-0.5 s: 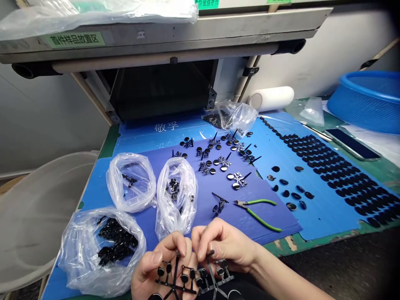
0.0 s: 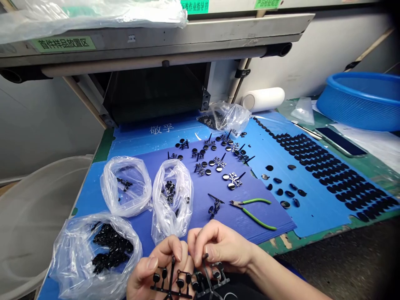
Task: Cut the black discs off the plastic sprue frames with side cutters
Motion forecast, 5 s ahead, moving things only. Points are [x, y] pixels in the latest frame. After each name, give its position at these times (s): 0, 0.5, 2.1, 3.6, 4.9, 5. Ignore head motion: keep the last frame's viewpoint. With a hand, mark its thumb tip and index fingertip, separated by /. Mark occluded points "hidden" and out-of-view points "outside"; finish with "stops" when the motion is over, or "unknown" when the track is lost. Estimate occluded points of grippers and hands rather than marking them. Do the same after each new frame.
black plastic sprue frame with discs: [171, 287] [148, 249] [190, 237] [199, 245] [200, 229] [200, 229]
black plastic sprue frame with discs: [211, 285] [196, 204] [199, 181] stops
black plastic sprue frame with discs: [214, 206] [214, 206] [209, 201] [204, 205] stops
green-handled side cutters: [250, 210] [250, 210] [250, 210] [241, 230] [217, 257] [217, 257]
glossy black disc: hidden [140, 273] [198, 247] [199, 261] [190, 244] [190, 245]
left hand: [159, 255]/[177, 260] [129, 221]/[138, 213] [186, 242]/[181, 229] [190, 233]/[197, 234] [195, 249]/[190, 235] [196, 249]/[190, 235]
right hand: [209, 252]/[196, 262] [194, 188]/[194, 195] [209, 192]/[203, 191] [236, 236]/[231, 232] [213, 263]/[200, 235] [213, 261]/[199, 233]

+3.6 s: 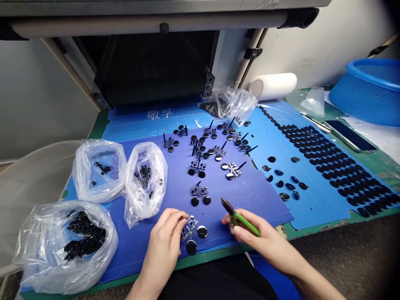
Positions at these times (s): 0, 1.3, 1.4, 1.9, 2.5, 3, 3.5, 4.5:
black plastic sprue frame with discs: [192, 232] [194, 216] [195, 216] [196, 219] [208, 213] [214, 205] [212, 208] [238, 212]
green-handled side cutters: [239, 218] [214, 245] [214, 245] [214, 243] [205, 248] [260, 217] [244, 241] [255, 236]
glossy black disc: [191, 247] [182, 231] [182, 231] [184, 231] [174, 232] [180, 230] [187, 228] hidden
left hand: [183, 219]/[191, 221] [187, 236]/[182, 222] [188, 236]/[183, 222] [188, 235]/[186, 223] [178, 232]/[175, 226] [228, 229]/[230, 219] [202, 213]/[202, 216] [230, 211]/[227, 212]
right hand: [231, 225]/[226, 220] [205, 250]/[193, 222] [205, 249]/[193, 221] [214, 250]/[193, 222] [224, 262]/[202, 249] [247, 224]/[243, 218] [243, 259]/[226, 235] [258, 255]/[234, 223]

